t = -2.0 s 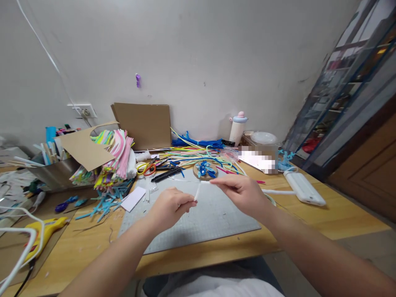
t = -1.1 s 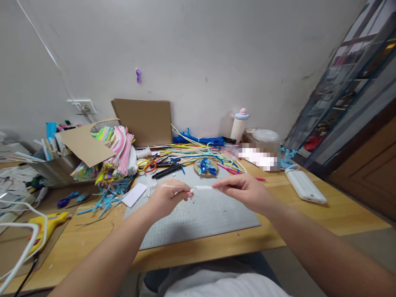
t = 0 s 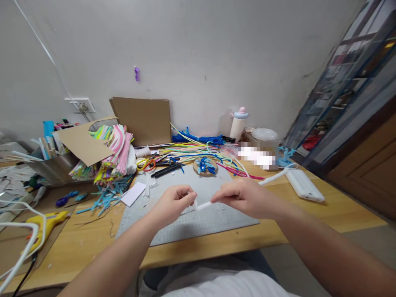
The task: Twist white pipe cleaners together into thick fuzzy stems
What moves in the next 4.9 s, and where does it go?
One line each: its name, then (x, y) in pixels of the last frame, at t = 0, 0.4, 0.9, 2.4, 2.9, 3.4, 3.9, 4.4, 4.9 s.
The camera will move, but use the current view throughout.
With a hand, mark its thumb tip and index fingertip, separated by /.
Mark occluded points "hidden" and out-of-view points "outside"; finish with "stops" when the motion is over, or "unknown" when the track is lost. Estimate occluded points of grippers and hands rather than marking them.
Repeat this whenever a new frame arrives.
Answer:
white fuzzy pipe cleaner stem with wire core: (235, 193) (234, 197) (228, 190) (211, 163) (212, 166) (213, 163) (215, 165) (213, 162) (211, 161)
left hand: (197, 194)/(192, 205) (202, 211)/(208, 216) (205, 213)/(205, 218) (202, 197)/(197, 199) (203, 199)/(198, 203) (201, 194)/(198, 198) (202, 195)/(199, 199) stops
right hand: (221, 200)/(211, 204) (225, 204)/(218, 212) (220, 198)/(213, 205) (203, 176)/(203, 172) (201, 181)/(203, 179) (204, 172)/(203, 174) (215, 163)/(212, 167) (203, 173)/(203, 179) (201, 175)/(202, 181)

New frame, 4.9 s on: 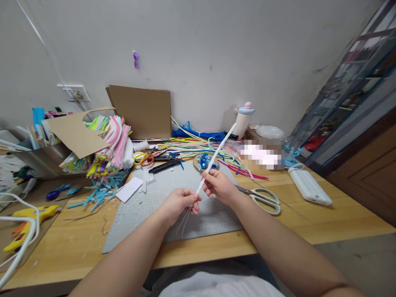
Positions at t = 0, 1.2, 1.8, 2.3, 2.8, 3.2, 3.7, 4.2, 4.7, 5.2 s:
white fuzzy pipe cleaner stem with wire core: (213, 158) (201, 167) (178, 160) (173, 167) (178, 160) (174, 162) (172, 166) (168, 167) (172, 179) (172, 178)
left hand: (202, 195)/(201, 200) (204, 197)/(202, 201) (195, 181)/(193, 186) (186, 175)/(186, 178) (195, 184)/(192, 191) (194, 184)/(193, 188) (180, 173)/(180, 166) (175, 170)/(176, 165) (163, 166)/(169, 169) (163, 164)/(166, 165)
right hand: (202, 172)/(203, 179) (198, 174)/(198, 182) (194, 196)/(196, 200) (195, 202)/(191, 204) (194, 197)/(195, 198) (193, 197)/(193, 200) (194, 201)/(194, 203) (194, 205)/(194, 206) (201, 211)/(201, 214) (202, 209)/(202, 212)

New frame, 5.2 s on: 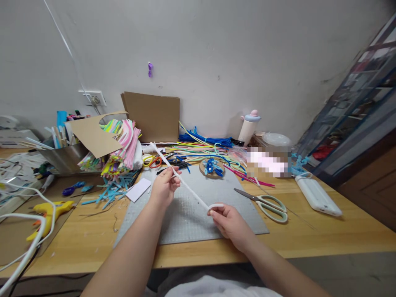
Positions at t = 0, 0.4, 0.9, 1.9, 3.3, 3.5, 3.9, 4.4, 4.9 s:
white fuzzy pipe cleaner stem with wire core: (181, 180) (182, 183) (180, 182) (182, 157) (166, 147) (174, 142) (169, 146) (167, 156) (171, 145)
left hand: (173, 166)/(176, 168) (170, 165)/(166, 163) (167, 164)/(164, 162) (203, 183)/(201, 181) (201, 185)/(200, 186) (203, 185)/(204, 187) (201, 183)/(199, 187) (203, 185)/(204, 189) (204, 188)/(204, 188)
right hand: (210, 211)/(209, 214) (215, 217)/(214, 222) (218, 221)/(217, 225) (207, 196)/(207, 198) (203, 188)/(200, 191) (204, 192)/(203, 196) (202, 193)/(200, 195) (206, 191)/(200, 189) (204, 194)/(204, 199)

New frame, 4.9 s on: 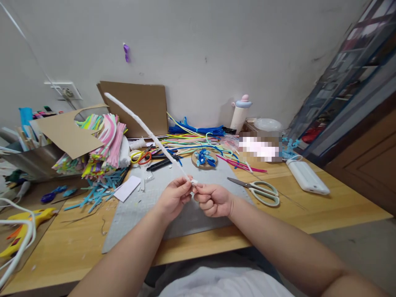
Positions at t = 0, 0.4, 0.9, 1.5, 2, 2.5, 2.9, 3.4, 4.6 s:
white fuzzy pipe cleaner stem with wire core: (155, 139) (142, 144) (164, 138) (151, 137) (162, 139) (158, 128) (153, 136) (152, 136) (146, 137)
left hand: (194, 182)/(194, 181) (191, 177)/(186, 181) (193, 180)/(193, 184) (192, 179)/(189, 184) (193, 179)/(189, 184) (193, 181)/(193, 185) (192, 181)/(189, 186) (188, 181)/(186, 186) (185, 179)/(184, 185)
right hand: (195, 188)/(195, 193) (194, 187)/(192, 189) (193, 187)/(193, 190) (192, 185)/(194, 192) (191, 187)/(193, 191) (194, 187)/(194, 189) (191, 188)/(192, 190) (239, 155)/(237, 154) unknown

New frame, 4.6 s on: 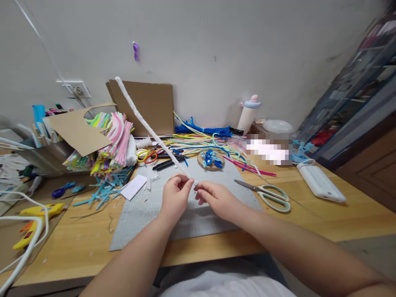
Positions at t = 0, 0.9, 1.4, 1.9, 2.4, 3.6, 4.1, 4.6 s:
white fuzzy pipe cleaner stem with wire core: (155, 136) (163, 136) (163, 136) (164, 136) (158, 132) (165, 139) (165, 126) (214, 172)
left hand: (193, 180)/(191, 186) (196, 183)/(194, 190) (196, 183)/(194, 190) (197, 183)/(195, 189) (191, 176)/(190, 181) (194, 178)/(191, 180) (190, 174)/(188, 180) (187, 191)/(187, 198)

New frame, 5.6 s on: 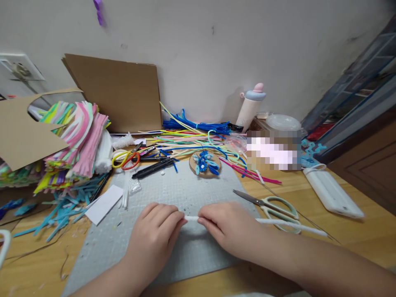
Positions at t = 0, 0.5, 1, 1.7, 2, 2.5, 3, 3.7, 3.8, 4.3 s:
white fuzzy pipe cleaner stem with wire core: (241, 220) (228, 226) (220, 218) (217, 221) (217, 225) (217, 230) (219, 222) (215, 229) (215, 231) (217, 234)
left hand: (183, 220)/(186, 218) (184, 227)/(188, 223) (181, 221)/(180, 209) (185, 218)/(182, 215) (187, 224)/(182, 222) (194, 231)/(187, 230) (189, 217)/(187, 213) (171, 222)/(180, 223) (169, 224)/(180, 226) (173, 223)/(183, 223)
right hand: (201, 221)/(204, 228) (200, 226)/(201, 237) (199, 217)/(201, 228) (197, 219)/(201, 231) (195, 223)/(199, 235) (192, 229)/(199, 241) (195, 219)/(195, 227) (196, 225)/(203, 234) (196, 229)/(204, 237) (194, 228)/(202, 239)

